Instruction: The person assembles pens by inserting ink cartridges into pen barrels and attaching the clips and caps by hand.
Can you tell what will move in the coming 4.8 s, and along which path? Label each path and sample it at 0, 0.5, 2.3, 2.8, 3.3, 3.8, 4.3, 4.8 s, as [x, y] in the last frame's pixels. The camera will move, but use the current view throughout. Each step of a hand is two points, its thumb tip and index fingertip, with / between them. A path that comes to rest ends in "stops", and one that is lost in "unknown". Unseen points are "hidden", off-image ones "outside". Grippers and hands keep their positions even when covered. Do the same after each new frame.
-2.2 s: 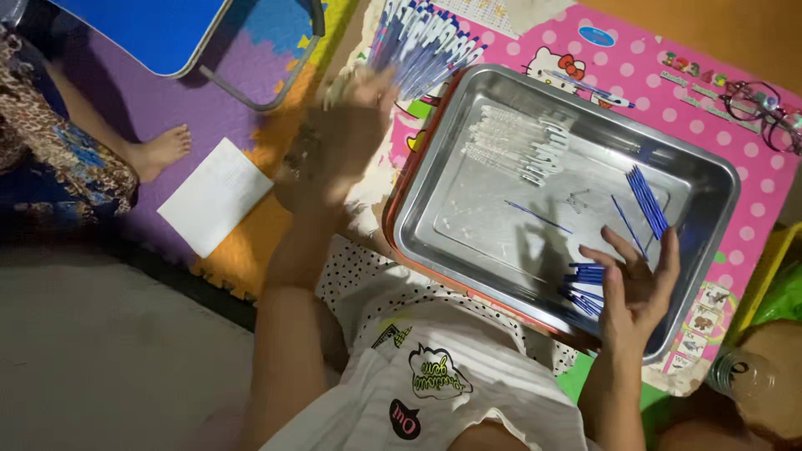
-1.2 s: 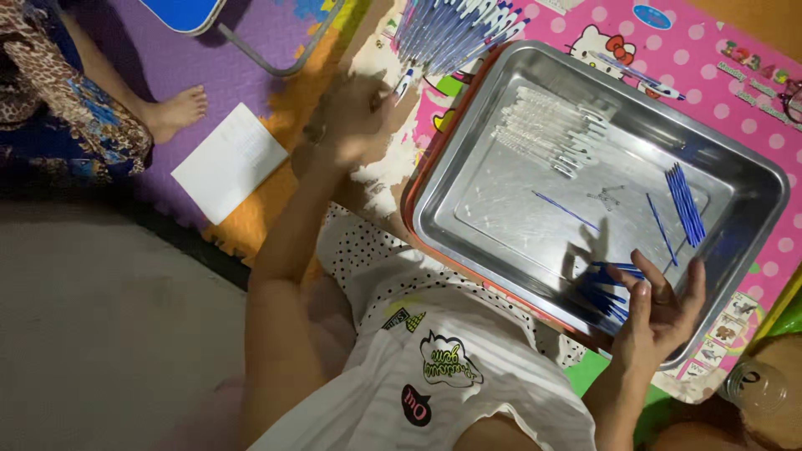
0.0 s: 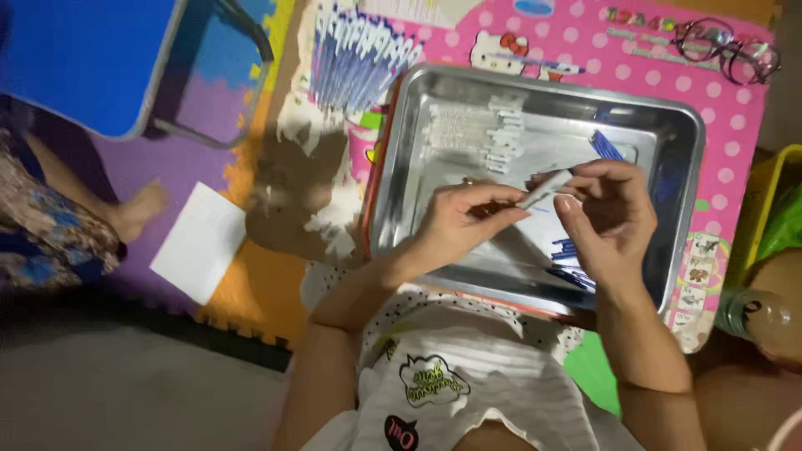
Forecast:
assembled blue and white pen: [533, 198] [536, 167] hidden hidden [316, 147] stops
thin blue ink cartridge: [510, 197] [510, 197] [510, 197] [510, 197] [510, 197] [520, 200] [498, 203] [522, 222]
thin blue ink cartridge: [600, 188] [600, 188] [600, 188] [600, 188] [594, 172] [591, 180] [587, 188] [593, 193]
left hand: [528, 210]/[526, 190] [527, 195]/[534, 163] [467, 159]/[466, 128] [319, 149]/[315, 135] [449, 198]/[443, 215] [490, 205]/[511, 202] [480, 204]/[487, 194] [488, 228]/[485, 222]
right hand: [552, 199]/[582, 165] [532, 180]/[581, 113] [582, 175]/[643, 108] [677, 253]/[727, 221] [619, 191]/[616, 192] [640, 219]/[645, 224] [603, 214]/[614, 213] [519, 230]/[514, 222]

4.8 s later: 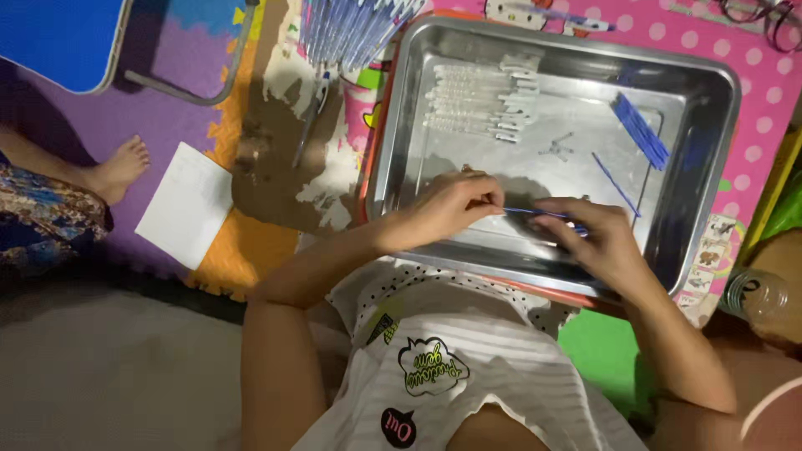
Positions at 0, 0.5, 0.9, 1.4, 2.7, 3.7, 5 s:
clear pen barrel with white clip: hidden hidden hidden hidden [519, 200] [548, 211] [443, 177]
thin blue ink cartridge: [536, 213] [585, 236] [596, 243] [572, 232] [664, 228] hidden hidden
left hand: [500, 217]/[497, 211] [528, 234]/[532, 229] [523, 244]/[529, 231] [531, 233]/[539, 234] [512, 208]/[529, 192] [538, 233]/[544, 198] [449, 184]/[444, 154]
right hand: [534, 222]/[528, 213] [599, 239]/[588, 233] [612, 247]/[604, 239] [573, 236]/[561, 231] [685, 233]/[679, 227] [604, 190]/[614, 151] [618, 223]/[607, 210]

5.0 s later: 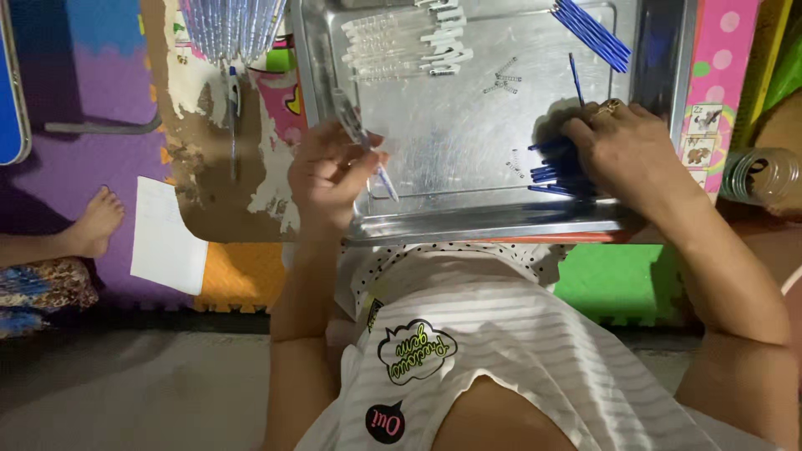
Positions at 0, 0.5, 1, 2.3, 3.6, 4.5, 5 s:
clear pen barrel with white clip: [366, 148] [423, 164] [480, 173] [511, 196] [526, 158] [513, 165] [504, 174]
blue pen plunger cap: hidden hidden [525, 183] [558, 154] [583, 109] [571, 118] [553, 127]
left hand: [377, 153]/[356, 123] [433, 177]/[416, 134] [493, 195]/[480, 153] [504, 236]/[507, 190] [507, 196]/[503, 161] [492, 188]/[492, 166] [489, 187]/[492, 172]
right hand: [587, 138]/[573, 126] [585, 156]/[571, 137] [539, 192]/[533, 182] [563, 149]/[542, 139] [518, 172]/[566, 88] [509, 170]/[609, 90] [509, 187]/[556, 137]

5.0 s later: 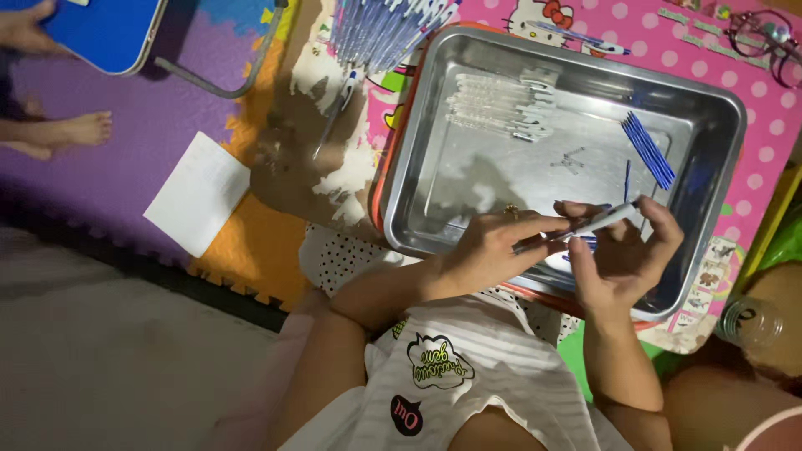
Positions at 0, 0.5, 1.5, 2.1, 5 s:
clear pen barrel with white clip: [576, 229] [569, 229] [552, 229] [565, 236] hidden
blue pen plunger cap: [633, 204] [622, 206] [599, 210] [623, 202] hidden
left hand: [552, 239]/[565, 225] [392, 73]/[368, 90] [525, 247]/[538, 226] [546, 265]/[568, 250] unknown
right hand: [581, 240]/[638, 210] [624, 246]/[691, 211] [605, 217]/[595, 199] [650, 210]/[623, 193] [636, 240]/[651, 201]

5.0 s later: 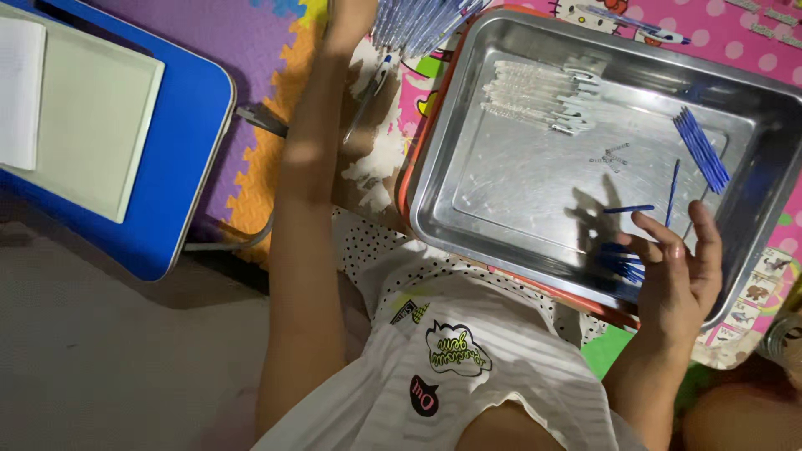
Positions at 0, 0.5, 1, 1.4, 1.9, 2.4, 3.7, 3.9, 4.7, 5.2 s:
assembled blue and white pen: [368, 96] [380, 98] [606, 142] [594, 147] [373, 78] [379, 93] stops
thin blue ink cartridge: [672, 193] [672, 193] [672, 193] [672, 193] [672, 193] [672, 193] [672, 193] [672, 193] [667, 187] [699, 212]
right hand: [675, 247]/[696, 207] [682, 252]/[704, 214] [680, 255]/[703, 224] [678, 251]/[701, 217] [669, 249]/[692, 216] [665, 252]/[689, 218] [732, 253]/[746, 231] [650, 196]/[651, 171] [659, 205]/[679, 197] [680, 218]/[678, 204]

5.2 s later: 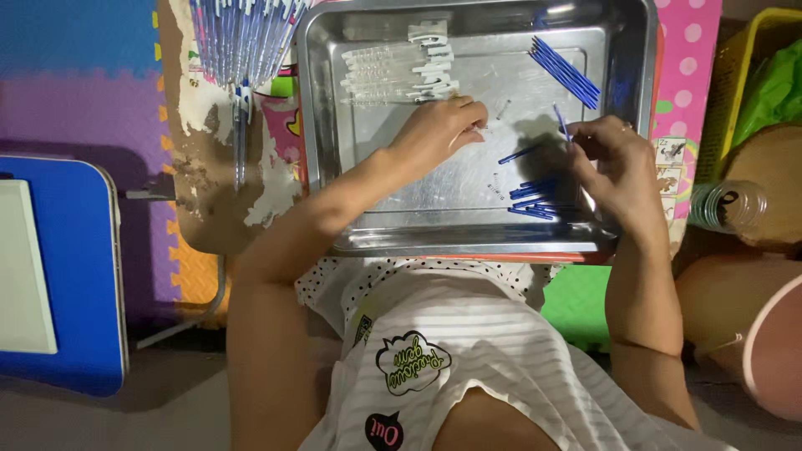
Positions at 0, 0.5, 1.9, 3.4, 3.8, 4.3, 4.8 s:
thin blue ink cartridge: [570, 144] [540, 153] hidden [551, 177] [555, 180] [549, 176] [420, 179]
clear pen barrel with white clip: hidden hidden hidden [477, 173] [476, 175] [466, 208] [427, 169]
left hand: [483, 139]/[477, 130] [444, 143]/[469, 122] [490, 267]/[492, 227] [416, 175]/[485, 159] [422, 180]/[488, 165] [458, 216]/[485, 185] [420, 182]/[425, 130]
right hand: [572, 146]/[566, 133] [548, 156]/[541, 147] [505, 241]/[490, 231] [594, 171]/[542, 160] [602, 175]/[544, 166] [569, 208]/[604, 147] [575, 161]/[576, 116]

